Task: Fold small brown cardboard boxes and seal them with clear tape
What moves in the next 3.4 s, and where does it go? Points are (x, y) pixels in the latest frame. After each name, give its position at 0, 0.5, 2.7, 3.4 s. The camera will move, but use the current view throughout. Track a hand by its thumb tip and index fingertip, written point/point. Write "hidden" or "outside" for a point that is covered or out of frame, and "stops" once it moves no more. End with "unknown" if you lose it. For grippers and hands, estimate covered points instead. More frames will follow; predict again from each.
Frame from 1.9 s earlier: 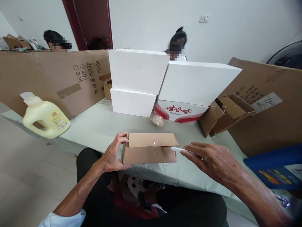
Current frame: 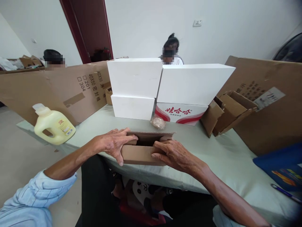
small brown cardboard box: (145, 149) (147, 143) outside (251, 113)
left hand: (123, 164)/(137, 139) (124, 154)/(123, 131) unknown
right hand: (151, 152)/(159, 155) (170, 150)/(172, 142) (260, 129)/(270, 130) (228, 128)/(234, 128)

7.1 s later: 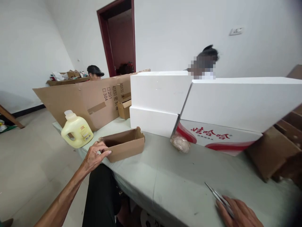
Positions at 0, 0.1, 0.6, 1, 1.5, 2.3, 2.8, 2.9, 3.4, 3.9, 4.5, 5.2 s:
small brown cardboard box: (123, 144) (128, 148) (153, 182) (158, 185) (169, 188) (170, 181) (167, 174) (167, 175) (166, 179) (165, 181) stops
white utility knife: (221, 200) (221, 200) (221, 200) (221, 200) (221, 200) (220, 203) (240, 202) (236, 193) (188, 191) (190, 196) (185, 193) (181, 190)
strip of clear tape: hidden hidden hidden hidden hidden (168, 176) (165, 166) (166, 167) (167, 173) (166, 175) (165, 178) (166, 189)
left hand: (110, 150)/(109, 154) (113, 155)/(112, 158) (132, 165)/(125, 168) (137, 160)/(137, 145) (134, 206)/(151, 170) (142, 198)/(148, 159) (141, 192)/(140, 165) (141, 193)/(141, 166) (142, 199)/(141, 169) (140, 200)/(140, 171) (140, 201)/(140, 172) (140, 202)/(142, 169)

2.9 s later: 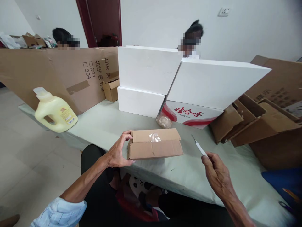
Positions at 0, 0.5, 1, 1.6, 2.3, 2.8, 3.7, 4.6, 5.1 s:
small brown cardboard box: (155, 144) (154, 147) (154, 148) (153, 150) (153, 150) (150, 147) (149, 147) (149, 144) (148, 144)
white utility knife: (201, 150) (171, 153) (172, 155) (170, 153) (169, 152) (197, 160) hidden (190, 165) (190, 165)
strip of clear tape: (154, 139) (155, 142) (154, 145) (154, 146) (154, 154) (152, 150) hidden (157, 148) (160, 151)
left hand: (133, 160)/(133, 140) (134, 165)/(132, 142) (132, 165)/(132, 143) (132, 166)/(132, 144) (132, 167)/(134, 142) (129, 164)/(130, 140) (131, 164)/(133, 136) (132, 159)/(133, 139) (131, 155)/(137, 140)
right hand: (202, 156)/(200, 157) (178, 156)/(177, 153) (178, 157)/(176, 155) (175, 155)/(173, 155) (175, 154)/(174, 155) (197, 161)/(198, 162) (153, 153)/(152, 139) (163, 146)/(160, 149) (164, 148)/(162, 150)

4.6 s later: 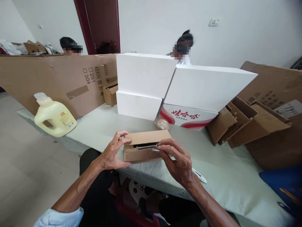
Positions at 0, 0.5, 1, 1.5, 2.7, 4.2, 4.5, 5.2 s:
small brown cardboard box: (147, 146) (145, 146) (143, 148) (142, 148) (141, 158) (142, 165) stops
strip of clear tape: (155, 150) (157, 152) (155, 146) (153, 146) (166, 122) hidden hidden hidden
left hand: (131, 162)/(132, 142) (130, 158)/(136, 143) (130, 155)/(137, 141) (133, 154)/(141, 140) (129, 158)/(137, 144) (126, 163)/(134, 148) stops
right hand: (160, 148)/(158, 151) (161, 149)/(159, 152) (159, 145)/(157, 147) (158, 145)/(155, 148) (167, 122)/(168, 123) (167, 120)/(168, 122) (167, 119)/(167, 121) (167, 120)/(165, 121)

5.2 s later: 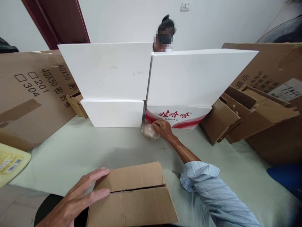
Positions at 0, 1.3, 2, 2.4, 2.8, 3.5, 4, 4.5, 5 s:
small brown cardboard box: (132, 195) (141, 220) stops
crumpled ball of clear tape: (150, 131) (150, 132) (149, 132) (149, 133) (161, 131) outside hidden outside outside
left hand: (96, 219)/(108, 192) (147, 140)/(152, 137) (147, 136)/(147, 127) (136, 133)/(135, 126) (140, 137)/(136, 125) unknown
right hand: (153, 123)/(151, 125) (150, 124)/(151, 127) (153, 126)/(154, 127) (150, 133)/(152, 130) (163, 133)/(167, 127) outside/(165, 197) unknown

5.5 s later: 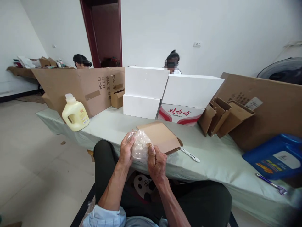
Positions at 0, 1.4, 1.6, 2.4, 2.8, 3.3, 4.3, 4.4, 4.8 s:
small brown cardboard box: (160, 137) (160, 137) (160, 137) (160, 137) (160, 137) (160, 137) (157, 141) (155, 141) (151, 141)
crumpled ball of clear tape: (140, 146) (144, 149) (143, 146) (150, 152) (174, 130) (160, 121) hidden hidden hidden
left hand: (134, 135)/(136, 133) (137, 137)/(140, 136) (135, 135)/(137, 133) (150, 141)/(150, 138) (145, 132)/(141, 123) (134, 140)/(130, 135) (142, 143)/(139, 129) (142, 144)/(140, 131) (136, 150)/(136, 138)
right hand: (152, 147)/(146, 153) (156, 150)/(153, 148) (155, 153)/(157, 142) (154, 151)/(155, 154) (179, 129)/(180, 135) (168, 116)/(166, 122) (173, 144)/(171, 134) unknown

